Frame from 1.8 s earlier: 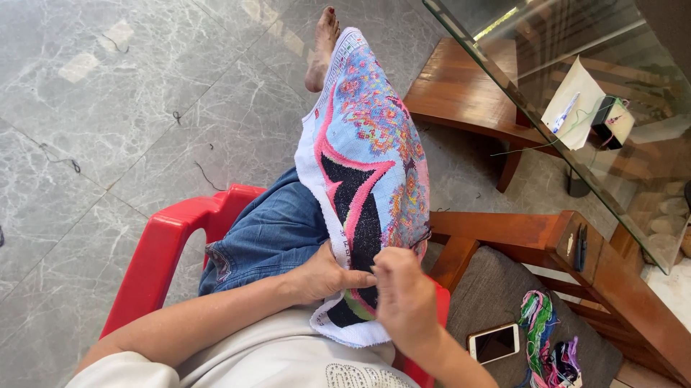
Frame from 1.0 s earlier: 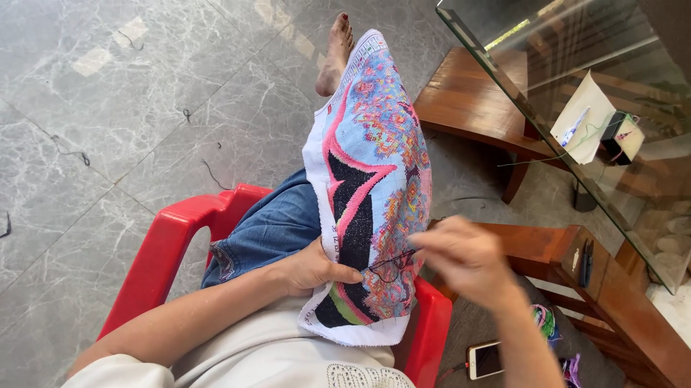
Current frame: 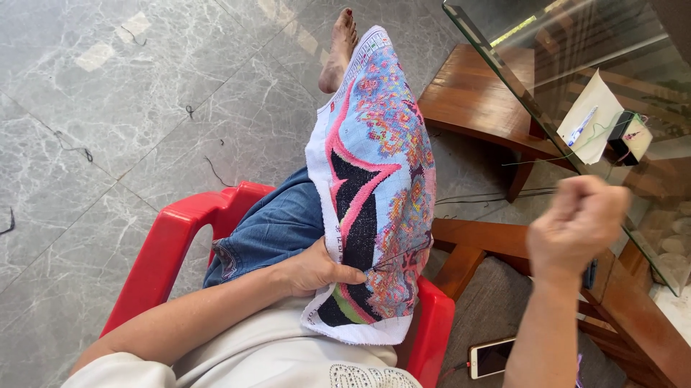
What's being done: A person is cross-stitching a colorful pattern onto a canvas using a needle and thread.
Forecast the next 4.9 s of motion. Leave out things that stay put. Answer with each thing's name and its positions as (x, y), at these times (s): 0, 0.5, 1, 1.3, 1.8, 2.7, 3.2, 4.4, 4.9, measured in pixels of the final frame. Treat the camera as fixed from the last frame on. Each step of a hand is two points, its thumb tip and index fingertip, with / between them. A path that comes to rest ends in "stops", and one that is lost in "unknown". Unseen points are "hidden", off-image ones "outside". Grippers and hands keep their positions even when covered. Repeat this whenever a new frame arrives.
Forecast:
needle with black thread: (557, 190) (555, 208) (376, 269) stops
right hand: (576, 184)/(566, 191) (562, 210)/(572, 207) (388, 280)/(384, 269) (389, 277)/(387, 267) stops

